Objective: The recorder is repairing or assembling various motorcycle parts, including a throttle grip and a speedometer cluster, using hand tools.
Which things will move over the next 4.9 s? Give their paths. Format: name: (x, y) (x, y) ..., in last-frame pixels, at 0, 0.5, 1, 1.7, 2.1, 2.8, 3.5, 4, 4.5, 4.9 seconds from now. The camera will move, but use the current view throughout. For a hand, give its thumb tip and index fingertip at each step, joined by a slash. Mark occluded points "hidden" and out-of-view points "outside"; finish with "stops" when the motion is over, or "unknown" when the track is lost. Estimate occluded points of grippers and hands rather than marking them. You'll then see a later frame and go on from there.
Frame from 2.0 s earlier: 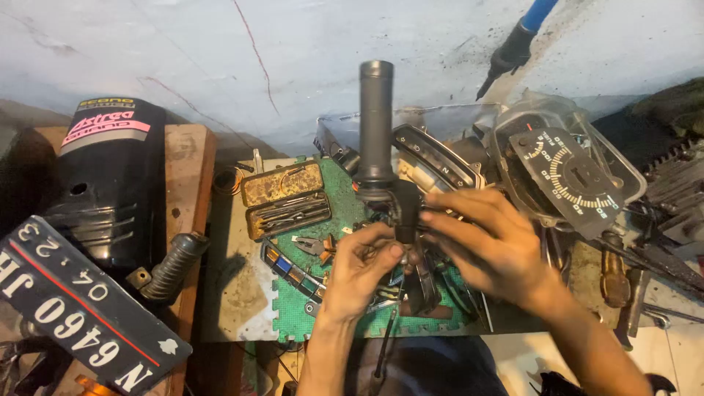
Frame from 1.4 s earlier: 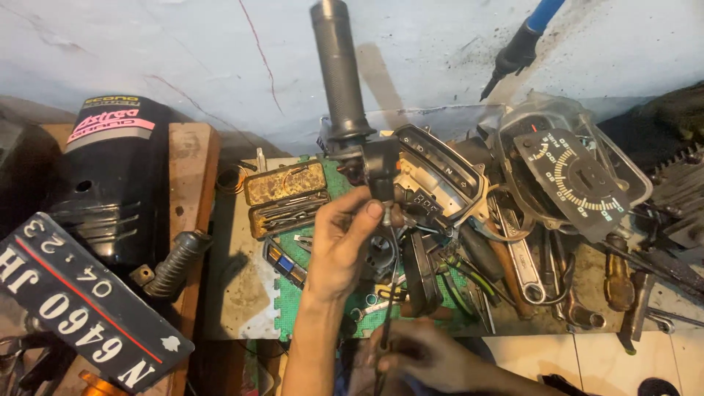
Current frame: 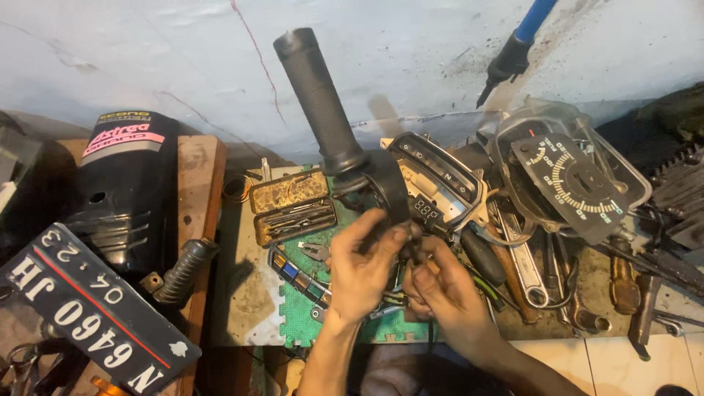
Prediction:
black throttle grip with switch housing: (341, 148) (328, 151) (326, 172) (322, 192) (302, 201) (306, 226) (305, 246) (306, 240) (297, 238) (315, 230)
black throttle cable with metal end: (418, 262) (427, 325) (441, 326) (465, 329) (448, 234) (451, 234) (446, 241) (440, 239) (447, 251) (451, 270)
left hand: (400, 234)/(401, 220) (388, 232)/(395, 211) (400, 227)/(399, 208) (394, 216)/(389, 163) (405, 225)/(384, 174) (408, 235)/(380, 187) (418, 247)/(396, 200) (410, 245)/(392, 200) (406, 256)/(390, 209) (415, 261)/(416, 216)
right hand: (418, 267)/(404, 249) (411, 267)/(405, 242) (416, 232)/(400, 221) (441, 233)/(430, 220) (430, 238)/(436, 218) (435, 238)/(431, 213) (438, 247)/(440, 232) (434, 250)/(437, 232) (432, 262)/(435, 236) (440, 282)/(435, 274)

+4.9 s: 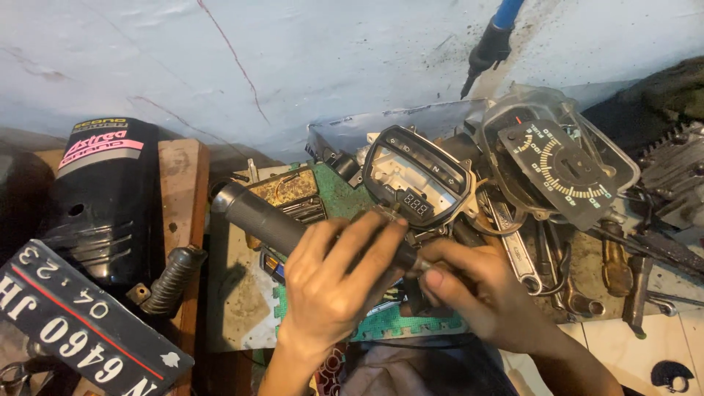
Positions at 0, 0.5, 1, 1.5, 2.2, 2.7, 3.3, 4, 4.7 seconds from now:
black throttle cable with metal end: (438, 267) (437, 270) (415, 253) (423, 256) (432, 256) (434, 260) (437, 257) (431, 254) (431, 248)
left hand: (399, 261)/(396, 216) (397, 262)/(389, 214) (392, 261)/(383, 205) (400, 255)/(401, 215) (400, 258)/(390, 208) (392, 256)/(385, 205) (394, 253)/(390, 204) (392, 253)/(385, 204) (387, 247)/(377, 201)
right hand: (427, 279)/(423, 271) (415, 277)/(414, 277) (416, 263)/(416, 245) (429, 255)/(421, 278) (423, 259)/(430, 239) (418, 259)/(427, 244) (418, 259)/(424, 241) (415, 258)/(414, 245) (418, 251)/(422, 237)

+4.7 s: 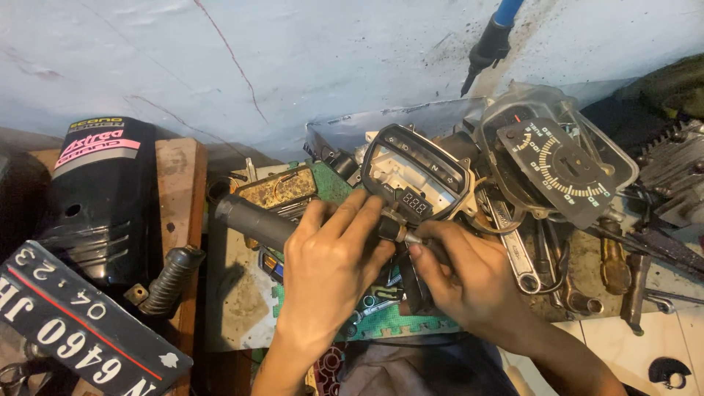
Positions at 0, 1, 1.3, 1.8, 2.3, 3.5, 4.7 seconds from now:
black throttle grip with switch housing: (282, 233) (283, 234) (287, 256) (283, 251) (334, 231) (274, 238) (268, 243)
black throttle cable with metal end: (431, 245) (433, 225) (439, 237) (438, 235) (410, 258) (426, 242) (403, 230)
left hand: (387, 244)/(377, 198) (396, 242)/(375, 204) (395, 247)/(373, 216) (399, 253)/(373, 208) (376, 273)/(333, 238) (376, 218)/(368, 202) (368, 213)/(357, 200)
right hand: (418, 248)/(422, 234) (416, 226)/(418, 230) (418, 235)/(420, 233) (427, 236)/(431, 254) (421, 265)/(418, 279) (412, 243)/(417, 235) (403, 237)/(407, 226)

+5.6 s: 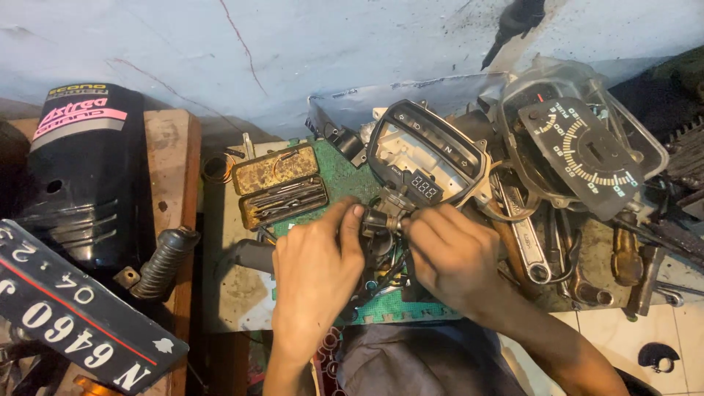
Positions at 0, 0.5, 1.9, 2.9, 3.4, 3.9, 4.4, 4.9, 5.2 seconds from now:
black throttle grip with switch housing: (266, 256) (263, 253) (262, 247) (258, 246) (257, 246) (262, 241) (262, 251) (258, 253) (256, 248)
black throttle cable with metal end: (405, 225) (413, 225) (420, 229) (411, 227) (422, 230) (410, 221) (405, 218) (403, 220) (411, 220)
left hand: (352, 207)/(353, 203) (357, 209)/(354, 201) (356, 202)/(356, 194) (358, 204)/(357, 195) (360, 204)/(358, 193) (366, 205)/(364, 193) (361, 204)/(360, 196) (353, 202)/(353, 197) (358, 201)/(357, 191)
right hand: (409, 238)/(415, 230) (409, 233)/(410, 224) (412, 237)/(422, 214) (411, 235)/(417, 216) (408, 237)/(414, 219) (415, 222)/(420, 224) (411, 217)/(414, 215) (408, 223)/(407, 210) (404, 223)/(408, 216)

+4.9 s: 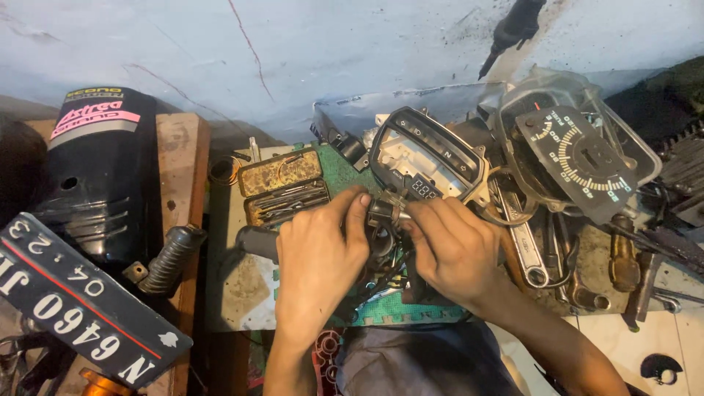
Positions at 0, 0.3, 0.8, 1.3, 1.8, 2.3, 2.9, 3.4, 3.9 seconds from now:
black throttle grip with switch housing: (268, 244) (267, 239) (265, 240) (267, 244) (268, 242) (270, 242) (269, 240) (284, 234) (283, 235)
black throttle cable with metal end: (407, 217) (414, 218) (413, 220) (420, 223) (422, 223) (423, 224) (420, 223) (435, 222) (414, 216)
left hand: (360, 198)/(360, 194) (365, 197)/(363, 188) (362, 196)/(361, 190) (366, 199)/(364, 190) (366, 198)/(365, 190) (368, 198)/(366, 191) (371, 203)/(369, 193) (387, 212)/(386, 194) (383, 201)/(380, 190)
right hand: (412, 220)/(411, 207) (408, 221)/(412, 214) (409, 225)/(413, 208) (411, 229)/(418, 213) (406, 230)/(413, 203) (404, 230)/(409, 198) (401, 231)/(408, 205) (415, 229)/(411, 218) (412, 222)/(414, 200)

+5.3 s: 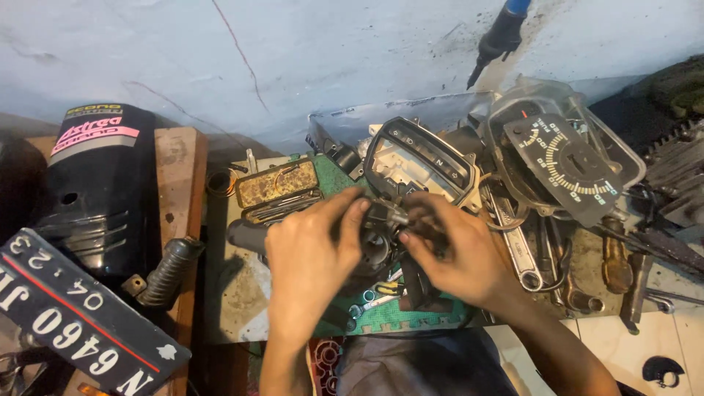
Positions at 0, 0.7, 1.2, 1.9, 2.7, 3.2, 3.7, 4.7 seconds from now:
black throttle grip with switch housing: (261, 239) (248, 241) (254, 246) (255, 244) (269, 233) (291, 198) (479, 181) (435, 157)
black throttle cable with metal end: (420, 227) (415, 228) (416, 226) (418, 235) (419, 236) (435, 236) (492, 325) (460, 330)
left hand: (361, 202)/(357, 192) (350, 209)/(346, 192) (351, 204)/(348, 190) (359, 214)/(352, 197) (374, 225)/(368, 200) (402, 223)/(398, 199) (306, 378)/(302, 377) (242, 366)/(247, 374)
right hand: (409, 235)/(410, 204) (428, 244)/(425, 221) (429, 242)/(432, 214) (434, 253)/(436, 227) (425, 251)/(418, 221) (415, 251)/(405, 203) (539, 216)/(537, 192) (480, 179)/(491, 162)

